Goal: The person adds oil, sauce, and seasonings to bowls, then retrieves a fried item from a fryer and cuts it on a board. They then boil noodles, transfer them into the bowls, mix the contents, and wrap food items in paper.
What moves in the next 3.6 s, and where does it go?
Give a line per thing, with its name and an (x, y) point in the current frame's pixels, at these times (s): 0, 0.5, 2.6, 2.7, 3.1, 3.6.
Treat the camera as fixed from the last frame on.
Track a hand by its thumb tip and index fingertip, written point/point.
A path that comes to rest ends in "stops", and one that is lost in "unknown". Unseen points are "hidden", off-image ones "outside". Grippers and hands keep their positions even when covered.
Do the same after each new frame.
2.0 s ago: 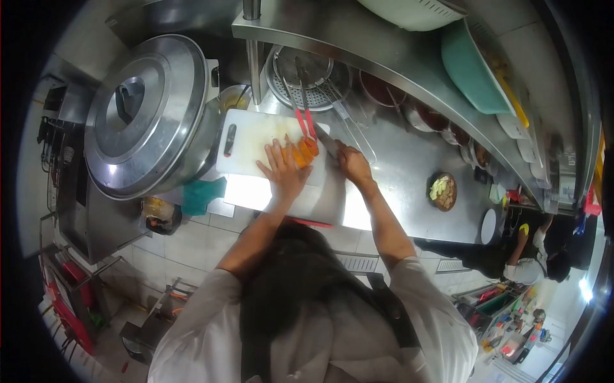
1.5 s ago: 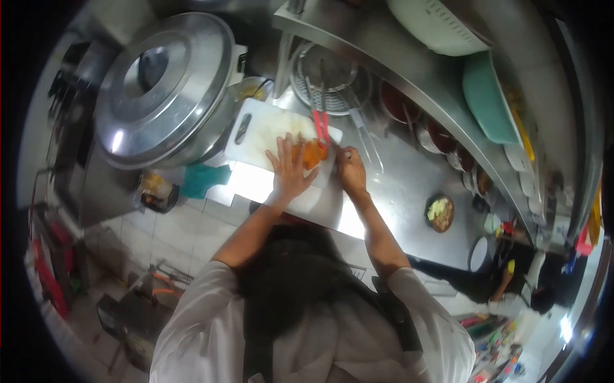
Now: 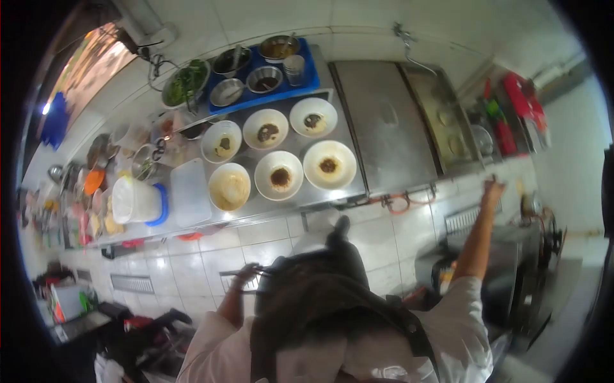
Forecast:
long-handled noodle strainer basket: (455, 145) (455, 145) (471, 138) (473, 138) (476, 137) (491, 117)
white bowl with seasoning: (314, 118) (314, 118) (314, 118) (314, 118) (308, 119) (423, 123)
portion of yellow noodles: hidden hidden (469, 137) (471, 137) (477, 135) (496, 112)
left hand: (259, 270)/(264, 263) (268, 253)/(269, 249) (298, 148)/(297, 143) (294, 147)/(294, 144) (287, 144)/(288, 139) (400, 132)/(399, 131)
right hand: (492, 177)/(499, 175) (481, 141)/(481, 132) (503, 123)/(501, 127) (510, 121)/(507, 124) stops

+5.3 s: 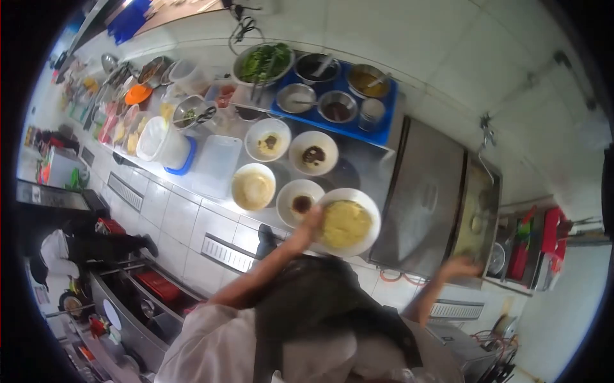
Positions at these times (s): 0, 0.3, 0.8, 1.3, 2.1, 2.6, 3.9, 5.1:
white bowl with seasoning: (345, 222) (236, 204) (185, 191) (217, 181) (260, 204) (274, 203) (218, 232) (199, 262)
portion of yellow noodles: (344, 224) (239, 207) (189, 193) (219, 183) (257, 206) (264, 201) (211, 236) (191, 268)
metal fork: hidden hidden hidden (225, 180) (282, 209) (278, 201) (221, 236) (192, 266)
left hand: (320, 207)/(336, 205) (213, 197)/(230, 193) (170, 191)/(185, 186) (197, 173)/(217, 170) (232, 193)/(255, 189) (245, 193)/(268, 191) (195, 226)/(217, 218) (183, 254)/(197, 248)
right hand: (474, 251)/(480, 256) (216, 143)/(213, 136) (190, 92)/(193, 89) (232, 179)/(237, 182) (297, 223)/(300, 223) (289, 209)/(290, 204) (231, 242)/(234, 238) (210, 285)/(210, 280)

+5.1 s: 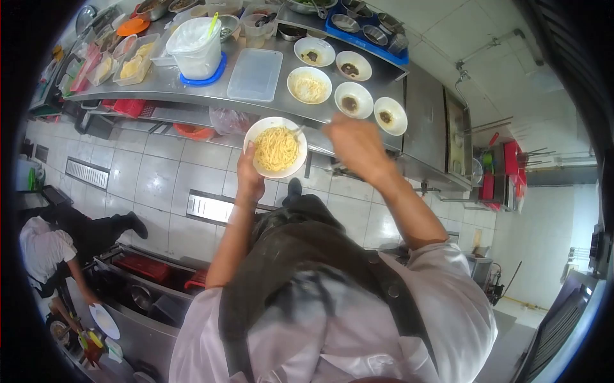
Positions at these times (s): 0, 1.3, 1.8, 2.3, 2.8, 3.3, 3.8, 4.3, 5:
white bowl with seasoning: (275, 147) (251, 158) (208, 167) (157, 142) (124, 100) (95, 92) (76, 122) (64, 149) (86, 170)
portion of yellow noodles: (275, 149) (246, 158) (207, 171) (152, 140) (119, 95) (95, 92) (75, 123) (63, 150) (86, 173)
metal fork: (302, 127) (260, 139) (220, 159) (162, 119) (125, 83) (102, 91) (86, 114) (71, 136) (88, 150)
left hand: (250, 143)/(263, 138) (220, 157)/(237, 146) (178, 172)/(193, 159) (133, 153)/(147, 142) (104, 110)/(118, 101) (81, 104)/(90, 96) (64, 137)/(70, 126) (58, 166)/(61, 157) (86, 188)/(87, 183)
right hand: (336, 141)/(333, 137) (280, 139)/(278, 137) (228, 154)/(233, 152) (177, 108)/(181, 107) (129, 79)/(130, 82) (95, 77)/(99, 71) (158, 138)/(159, 141) (106, 112)/(110, 113) (135, 132)/(134, 144)

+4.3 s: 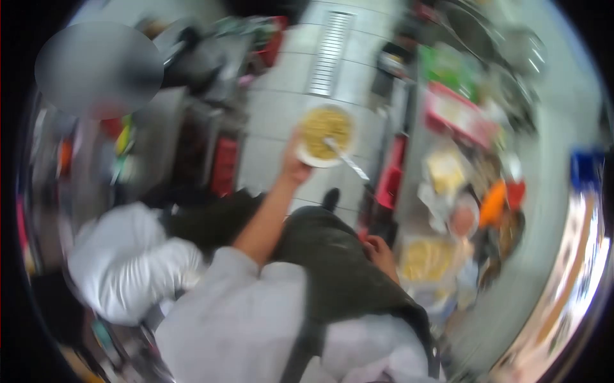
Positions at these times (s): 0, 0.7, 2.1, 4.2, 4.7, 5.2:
white bowl with seasoning: (325, 135) (280, 238) (157, 314) hidden hidden (147, 313)
portion of yellow noodles: (325, 132) (277, 238) (158, 315) hidden hidden (146, 314)
metal fork: (345, 159) (301, 252) hidden hidden hidden hidden
printed order ticket: hidden hidden hidden hidden (388, 370) (255, 331)
left hand: (297, 129)/(314, 124) (263, 235)/(273, 221) (161, 316)/(162, 312) unknown
right hand: (367, 243)/(366, 238) (344, 250)/(332, 241) (252, 292)/(255, 289) unknown

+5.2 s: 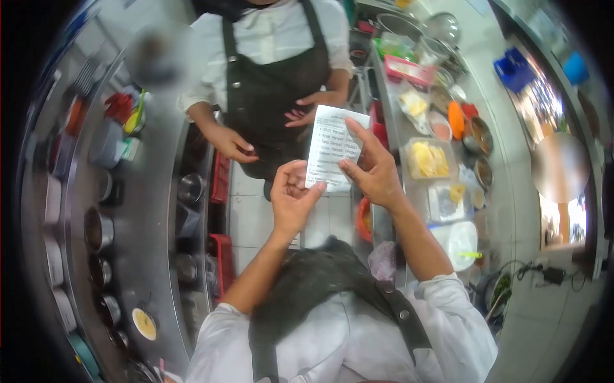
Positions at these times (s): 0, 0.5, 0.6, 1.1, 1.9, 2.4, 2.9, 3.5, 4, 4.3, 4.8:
printed order ticket: (336, 148) (168, 200) (127, 213) hidden hidden hidden hidden hidden hidden hidden hidden
printed order ticket: hidden hidden hidden hidden hidden hidden (232, 243) (282, 218) (511, 177) (580, 189) (576, 191)
left hand: (323, 184)/(308, 165) (159, 221)/(141, 211) (123, 228)/(110, 222) unknown
right hand: (342, 166)/(345, 123) (181, 213)/(156, 184) (164, 223)/(143, 195) (194, 227)/(182, 214) (207, 234)/(195, 224) (225, 240)/(217, 233) (323, 243)/(325, 241) (315, 235)/(309, 231) (518, 186)/(519, 184) (573, 193)/(577, 191) (574, 198)/(573, 197)

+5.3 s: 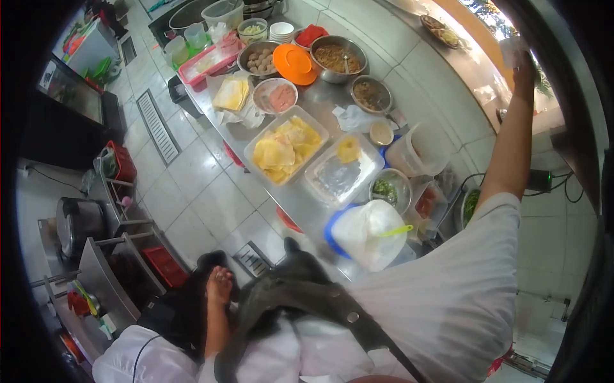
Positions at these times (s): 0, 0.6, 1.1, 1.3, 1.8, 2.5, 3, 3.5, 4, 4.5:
printed order ticket: (512, 51) (389, 188) stops
stack of yellow wonton wrappers: (231, 93) (231, 93) (231, 93) (236, 89) (236, 100) (233, 93) (281, 121) (282, 130) hidden hidden
white paper sheet: (239, 109) (239, 109) (239, 109) (239, 109) (239, 109) (239, 109) (239, 109) (230, 108) (278, 144) (294, 142)
left hand: (215, 268)/(218, 268) (219, 241)/(221, 240) (219, 126)/(219, 123) (231, 91)/(223, 86) (236, 94)/(227, 89) (229, 90)/(229, 82) (268, 118)/(274, 111) (219, 129)/(224, 122) (256, 114)/(260, 117) (264, 132)/(269, 123)
right hand: (518, 52)/(522, 48) (454, 72)/(450, 68) (368, 147)/(366, 150) (305, 166)/(304, 168) (292, 150)/(296, 148) (234, 125)/(242, 114) (272, 128)/(284, 126) (279, 146)/(296, 127) (288, 146)/(302, 138) (281, 139)/(301, 117)

